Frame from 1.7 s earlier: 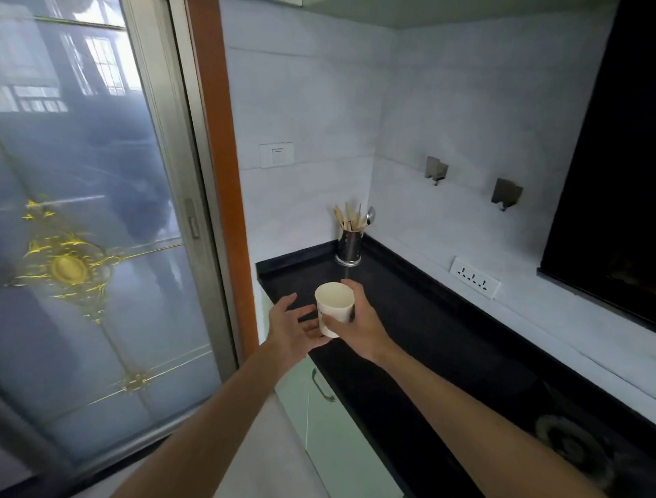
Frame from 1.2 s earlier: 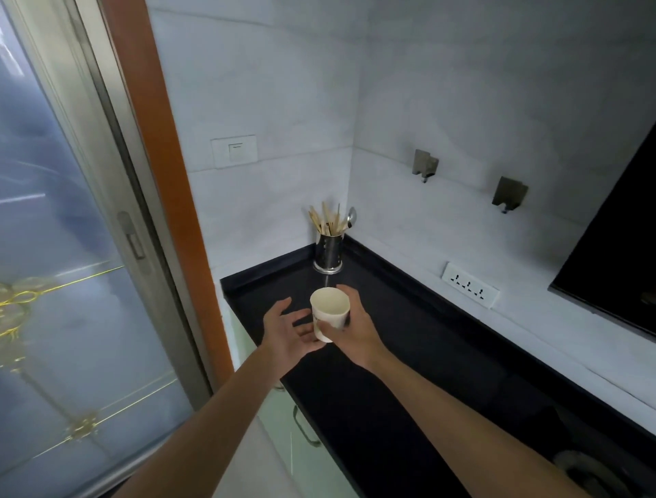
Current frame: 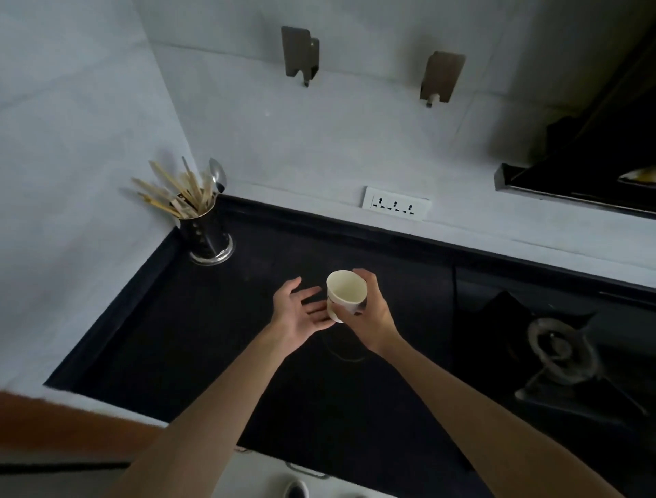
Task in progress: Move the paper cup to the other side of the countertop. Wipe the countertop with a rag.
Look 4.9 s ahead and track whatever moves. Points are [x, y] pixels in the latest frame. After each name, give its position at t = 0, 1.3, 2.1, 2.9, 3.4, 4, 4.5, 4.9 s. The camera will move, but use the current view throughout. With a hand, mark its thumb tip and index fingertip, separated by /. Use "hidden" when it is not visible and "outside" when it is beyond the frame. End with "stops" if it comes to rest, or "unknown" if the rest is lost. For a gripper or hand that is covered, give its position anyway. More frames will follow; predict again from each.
white paper cup: [345, 293] [352, 314] [352, 314] hidden hidden hidden hidden hidden
left hand: [303, 280]/[323, 292] [330, 291]/[336, 297] [533, 349]/[526, 298] outside outside outside outside outside
right hand: [332, 307]/[352, 273] [347, 338]/[373, 300] [592, 377]/[618, 330] outside outside outside unknown

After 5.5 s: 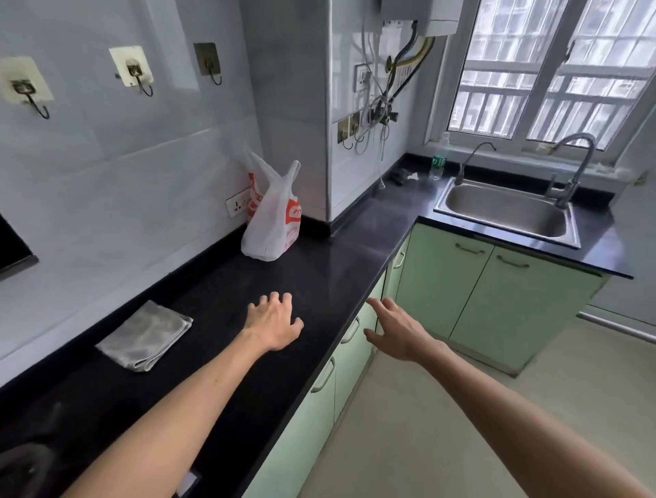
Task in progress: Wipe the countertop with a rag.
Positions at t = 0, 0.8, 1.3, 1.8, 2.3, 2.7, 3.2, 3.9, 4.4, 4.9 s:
folded light grey rag: [146, 335] [146, 335] [146, 335] [146, 335] [146, 335] [150, 339] [248, 311] [244, 338] [248, 313] [259, 297]
left hand: [299, 318]/[285, 301] [235, 290]/[217, 288] [214, 336]/[188, 342] [214, 364]/[181, 359] [211, 373]/[181, 365] [213, 376]/[182, 368] stops
right hand: [364, 327]/[368, 296] [296, 261]/[292, 241] [260, 275]/[246, 260] [254, 307]/[239, 297] [161, 332]/[141, 320] [125, 353]/[105, 350] [228, 325]/[209, 318] [224, 353]/[199, 344] [232, 322]/[215, 311] [241, 306]/[226, 293]

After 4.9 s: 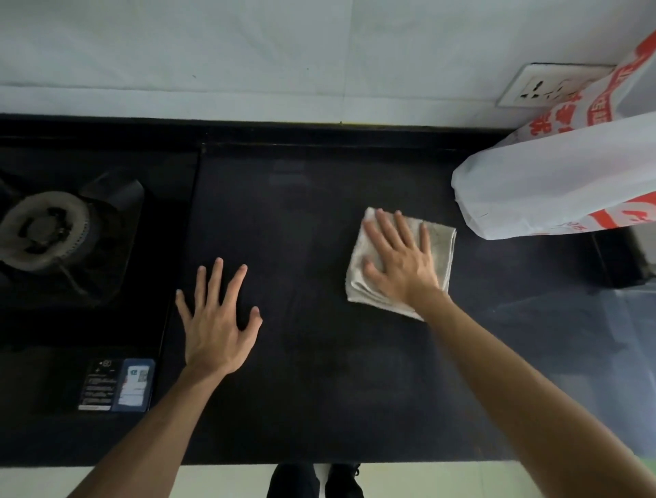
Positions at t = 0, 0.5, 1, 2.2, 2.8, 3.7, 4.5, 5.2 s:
folded light grey rag: [401, 264] [340, 249] [315, 217] [418, 299] [431, 315] [312, 299] [399, 237] [277, 197]
right hand: [365, 259]/[369, 220] [300, 249]/[299, 209] [279, 224]/[269, 188] [383, 293]/[389, 251] [396, 304]/[407, 261] [272, 309]/[261, 266] [364, 230]/[371, 192] [236, 198]/[233, 165]

